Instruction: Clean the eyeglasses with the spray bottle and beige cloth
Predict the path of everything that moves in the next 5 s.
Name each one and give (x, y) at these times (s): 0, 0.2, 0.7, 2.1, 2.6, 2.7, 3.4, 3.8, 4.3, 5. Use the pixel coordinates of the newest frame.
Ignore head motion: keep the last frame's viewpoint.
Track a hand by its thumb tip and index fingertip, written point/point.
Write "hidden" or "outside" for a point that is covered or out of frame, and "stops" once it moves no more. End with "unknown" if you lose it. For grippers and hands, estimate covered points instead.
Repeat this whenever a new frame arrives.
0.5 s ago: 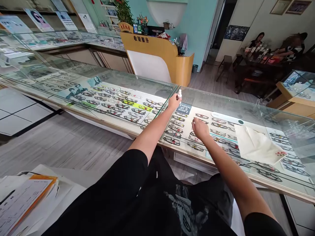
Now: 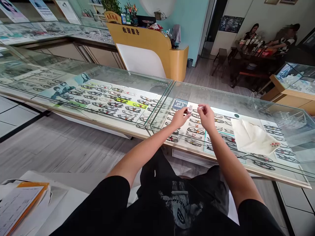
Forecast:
small white spray bottle: (189, 110) (197, 113) (197, 116) (170, 99) stops
glass-fronted drawer with pink papers: (121, 128) (121, 128) (121, 128) hidden (122, 132) (123, 135) (120, 139) (119, 142) (114, 149) (110, 155)
left hand: (190, 115)/(191, 111) (197, 118)/(198, 115) (158, 134)/(159, 132) unknown
right hand: (199, 108)/(198, 107) (199, 109)/(198, 108) (198, 114)/(199, 113) (169, 88)/(171, 92) (180, 105)/(180, 106) (180, 107)/(180, 107) (179, 109)/(180, 106) (178, 109)/(179, 106) (177, 110)/(179, 105) (176, 110)/(181, 103)

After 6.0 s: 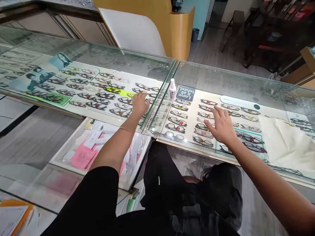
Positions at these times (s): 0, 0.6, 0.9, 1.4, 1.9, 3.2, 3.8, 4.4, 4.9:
black eyeglasses with yellow tag: hidden hidden (160, 90) (157, 87) (135, 120) (223, 91) (221, 92) stops
left hand: (149, 100)/(149, 95) (158, 87)/(158, 89) (157, 88)/(158, 89) (156, 86)/(156, 86) (133, 120)/(134, 121) (219, 91)/(218, 89) (218, 93)/(217, 91) (219, 132)/(217, 133) (138, 148)/(135, 146)
right hand: (205, 120)/(209, 109) (205, 122)/(209, 106) (205, 122)/(209, 108) (205, 122)/(210, 110) (205, 120)/(210, 110) (233, 112)/(229, 115) (232, 113)/(228, 116) (232, 113)/(228, 116) (232, 114)/(231, 117)

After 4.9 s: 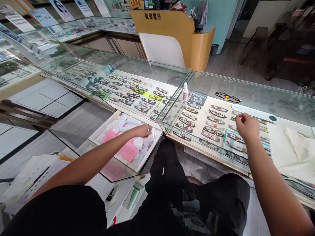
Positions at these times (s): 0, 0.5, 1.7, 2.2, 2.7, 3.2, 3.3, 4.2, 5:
black eyeglasses with red tag: hidden (168, 98) (158, 111) (140, 140) (215, 119) (226, 102) (226, 102) (229, 96) (229, 96)
left hand: (151, 136)/(149, 135) (166, 101)/(167, 101) (157, 112)/(156, 113) (138, 142)/(135, 141) (210, 119)/(208, 115) (224, 103)/(224, 100) (225, 103)/(224, 100) (230, 99)/(230, 98) (152, 119)/(153, 120)

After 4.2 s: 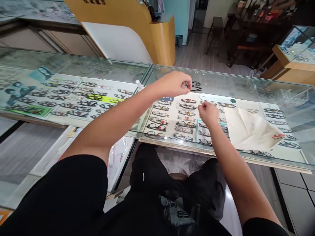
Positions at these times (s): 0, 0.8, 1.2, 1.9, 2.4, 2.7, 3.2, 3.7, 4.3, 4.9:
black eyeglasses with orange-yellow tag: hidden hidden (130, 104) (133, 103) (114, 129) (98, 153) (166, 111) (189, 94) (191, 94) (188, 94)
left hand: (186, 93)/(187, 91) (116, 128)/(119, 129) (130, 106)/(132, 105) (132, 102)/(134, 103) (112, 131)/(112, 132) (93, 155)/(91, 156) (159, 111)/(159, 109) (183, 95)/(186, 93) (186, 94)/(188, 92) (115, 161)/(114, 165)

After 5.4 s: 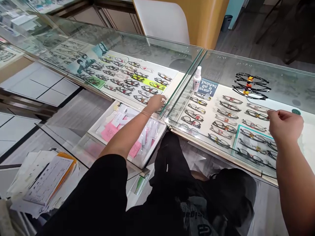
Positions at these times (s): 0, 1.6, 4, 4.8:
clear-framed eyeglasses with orange tag: (163, 101) (158, 148) (246, 102) (246, 102)
left hand: (163, 102)/(165, 101) (156, 148)/(152, 149) (161, 106)/(163, 107) (159, 103)/(160, 104)

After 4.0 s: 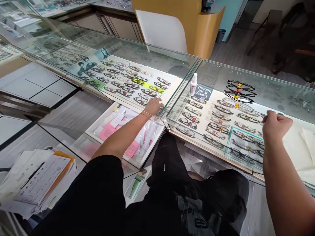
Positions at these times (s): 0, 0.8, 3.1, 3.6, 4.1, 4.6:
dark eyeglasses with red-orange tag: (160, 107) (158, 106) (233, 115) stops
dark eyeglasses with red and yellow tags: hidden hidden hidden (159, 114) (154, 118) (173, 148)
left hand: (159, 108)/(162, 109) (158, 105)/(159, 106) (153, 128)/(153, 127) (158, 115)/(158, 115) (152, 118)/(151, 118) (167, 145)/(164, 144)

